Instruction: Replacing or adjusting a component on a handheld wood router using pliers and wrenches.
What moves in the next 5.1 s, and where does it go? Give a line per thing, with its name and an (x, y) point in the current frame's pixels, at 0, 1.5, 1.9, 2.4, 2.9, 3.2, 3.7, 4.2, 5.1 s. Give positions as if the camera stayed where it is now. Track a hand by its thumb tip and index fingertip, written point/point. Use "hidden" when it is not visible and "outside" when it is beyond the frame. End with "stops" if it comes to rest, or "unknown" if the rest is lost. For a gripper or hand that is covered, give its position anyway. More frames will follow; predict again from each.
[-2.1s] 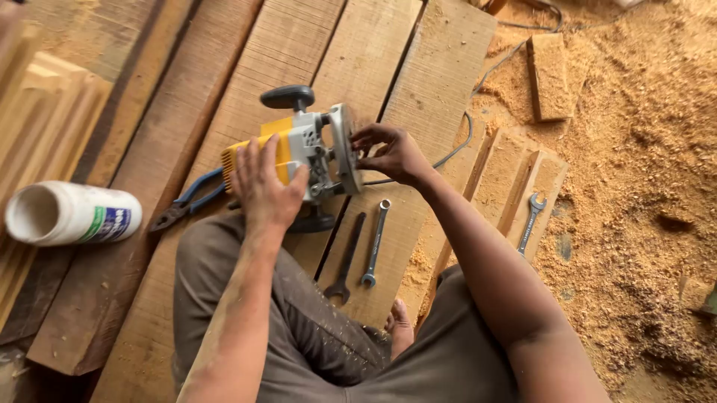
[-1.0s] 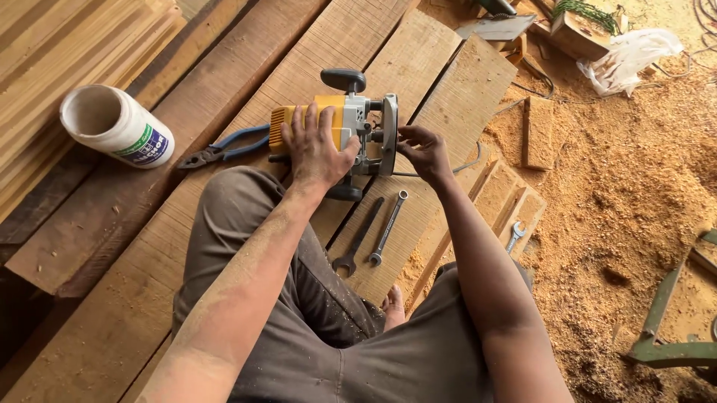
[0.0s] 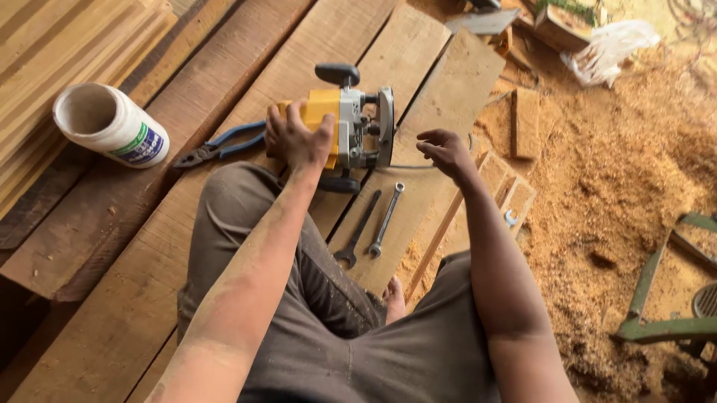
yellow and grey wood router: (336, 128) (350, 124) (347, 138) (347, 138) (347, 138) (347, 138) (347, 138) (345, 147) (350, 151)
blue-handled pliers: (218, 147) (218, 147) (218, 147) (244, 150) (218, 110) (373, 203) (434, 215) (438, 197) (428, 205)
left hand: (323, 112)/(299, 104) (407, 133)/(391, 115) (328, 110)/(312, 89) (248, 172)/(240, 131) (223, 134)/(210, 110) (338, 203)/(358, 191) (374, 211)/(383, 197) (373, 140)/(383, 125) (369, 116)/(376, 102)
right hand: (421, 141)/(420, 134) (456, 207)/(455, 198) (461, 220)/(461, 212) (444, 217)/(447, 207) (443, 237)/(447, 225) (425, 220)/(443, 176) (433, 247)/(448, 238) (423, 225)/(439, 224) (384, 227)/(403, 227)

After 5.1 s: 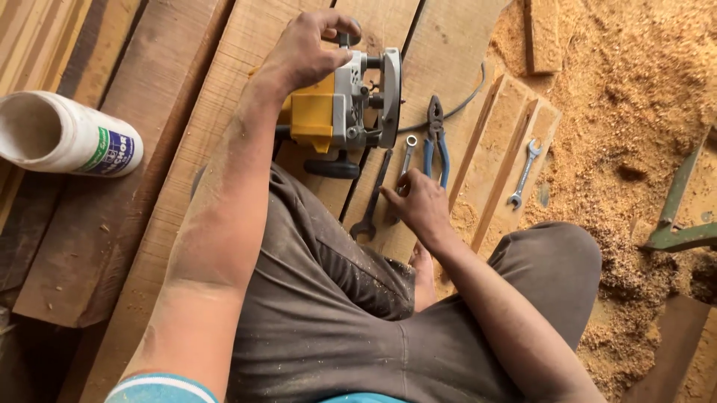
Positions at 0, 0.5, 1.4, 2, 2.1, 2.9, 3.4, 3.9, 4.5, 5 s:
dark flat open-ended wrench: (374, 196) (376, 199) (365, 68) (357, 112) (357, 111) (352, 158) (346, 162) (350, 156) (365, 141) (342, 132)
left hand: (351, 55)/(357, 34) (350, 49)/(360, 35) (391, 81)/(407, 69) (358, 83)/(368, 100) (372, 99)/(369, 117) (363, 181)/(356, 163) (362, 181)/(354, 159) (359, 172)/(352, 152) (381, 164)/(375, 142) (357, 143)/(361, 143)
right hand: (383, 188)/(404, 184) (370, 197)/(383, 201) (404, 127)/(415, 104) (433, 213)/(428, 204) (426, 215)/(423, 205) (427, 210)/(423, 199) (429, 211)/(421, 200) (432, 209)/(421, 197) (436, 120)/(428, 119) (411, 90)/(403, 95)

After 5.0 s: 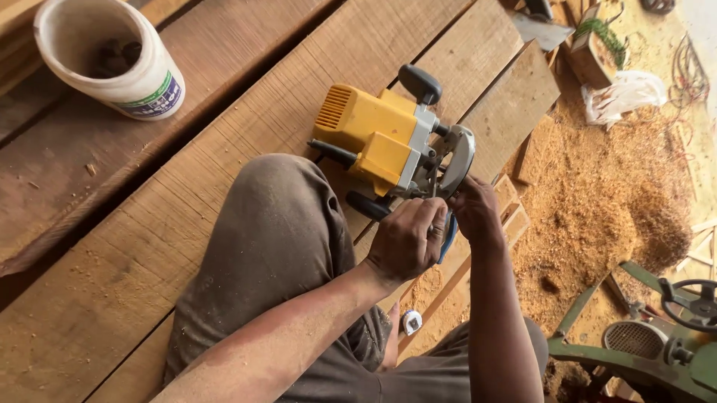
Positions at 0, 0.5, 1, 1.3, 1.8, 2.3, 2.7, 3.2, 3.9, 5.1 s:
dark flat open-ended wrench: (434, 193) (451, 200) (479, 128) (476, 117) (430, 94) (476, 143) (475, 127) (472, 132) (473, 142) (470, 118)
left hand: (444, 209)/(440, 207) (463, 206)/(460, 200) (500, 133)/(492, 132) (491, 130)/(501, 129) (434, 60)/(426, 74) (496, 143)/(500, 138) (491, 128)/(497, 122) (492, 130)/(499, 126) (492, 145)/(501, 141) (498, 115)/(507, 103)
right hand: (458, 171)/(447, 170) (439, 184)/(436, 178) (450, 173)/(438, 167) (447, 172)/(438, 167) (450, 169)/(435, 173) (449, 170)/(440, 166) stops

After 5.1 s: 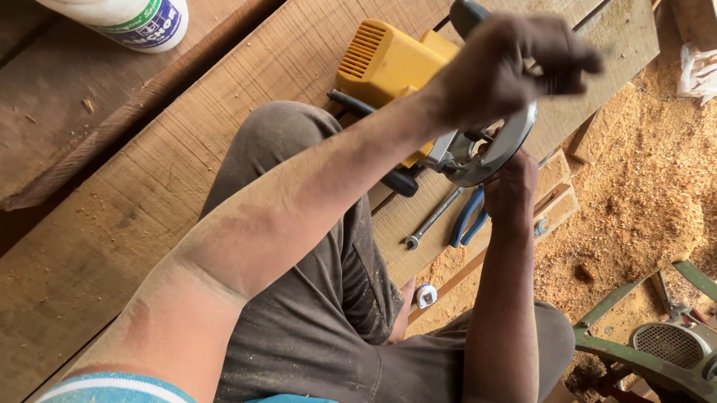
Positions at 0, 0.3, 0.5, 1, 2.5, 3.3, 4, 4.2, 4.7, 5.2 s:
yellow and grey wood router: (426, 94) (426, 94) (426, 94) (426, 94) (426, 94) (392, 112) (375, 119) (359, 114) (361, 124) (357, 127)
blue-handled pliers: (472, 210) (472, 210) (472, 210) (472, 210) (472, 210) (480, 210) (494, 241) (491, 226) (503, 212) (501, 211)
dark flat open-ended wrench: (549, 81) (547, 78) (556, 80) (557, 79) (471, 182) (431, 202) stops
left hand: (586, 81)/(602, 68) (582, 82)/(594, 69) (588, 82)/(605, 69) (592, 92)/(605, 74) (473, 161)/(501, 177) (514, 128)/(506, 139) (500, 144)/(487, 141) (488, 133)/(482, 131) (477, 144)/(471, 143) (474, 146)/(474, 137)
right hand: (497, 144)/(489, 139) (498, 140)/(491, 131) (502, 138)/(493, 132) (509, 137)/(502, 127) (476, 145)/(478, 140) (469, 229)/(511, 207) (525, 279)/(496, 265) (533, 258)/(505, 253) (535, 220)/(519, 221) (530, 220)/(522, 218)

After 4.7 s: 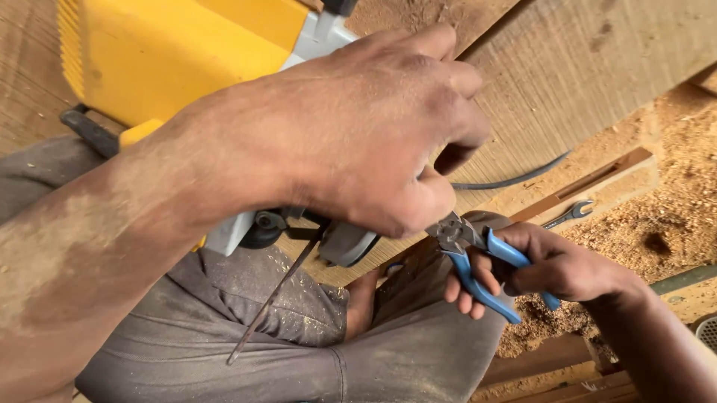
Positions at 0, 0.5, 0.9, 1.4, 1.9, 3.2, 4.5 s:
yellow and grey wood router: (247, 90) (233, 100) (249, 94) (261, 85) (249, 75) (287, 100) (281, 96)
blue-handled pliers: (484, 257) (489, 246) (525, 249) (491, 270) (460, 288) (384, 305) (371, 273)
left hand: (416, 182)/(418, 167) (405, 188)/(427, 157) (427, 193)/(445, 158) (427, 203)/(429, 183) (433, 176)/(426, 155) (459, 163)/(453, 173) (447, 174)/(441, 173)
right hand: (525, 293)/(493, 291) (525, 279)/(508, 279) (520, 260)/(493, 255) (515, 274)/(506, 231) (455, 319)/(441, 275) (357, 345)/(369, 280) (324, 300)/(354, 269)

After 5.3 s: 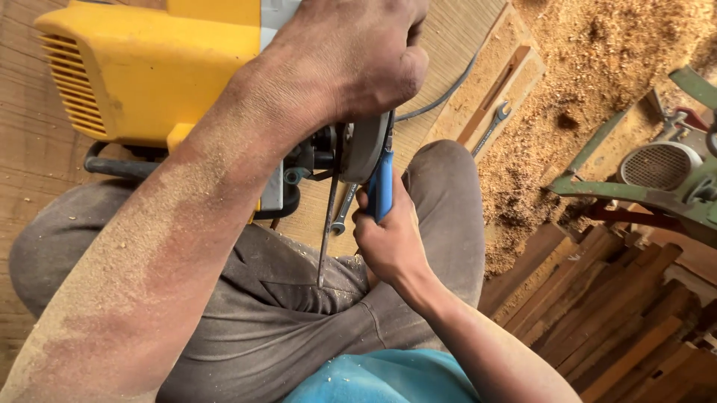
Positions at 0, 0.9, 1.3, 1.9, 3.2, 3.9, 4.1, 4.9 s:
yellow and grey wood router: (230, 90) (234, 91) (235, 84) (245, 102) (255, 72) (263, 77) (264, 77) (240, 82)
blue-handled pliers: (382, 177) (381, 168) (393, 150) (415, 195) (437, 147) (449, 153) (450, 155) (422, 153)
left hand: (403, 42)/(400, 35) (397, 47)/(392, 30) (396, 40)/(393, 25) (322, 119)/outside (356, 73)/(360, 48) (305, 178)/(314, 157) (315, 192)/(325, 171) (318, 229)/(334, 204)
right hand: (365, 219)/(363, 189) (369, 207)/(376, 174) (396, 176)/(388, 153) (422, 249)/(391, 207) (441, 197)/(414, 165) (448, 183)/(418, 160) (440, 200)/(435, 172) (394, 203)/(396, 191)

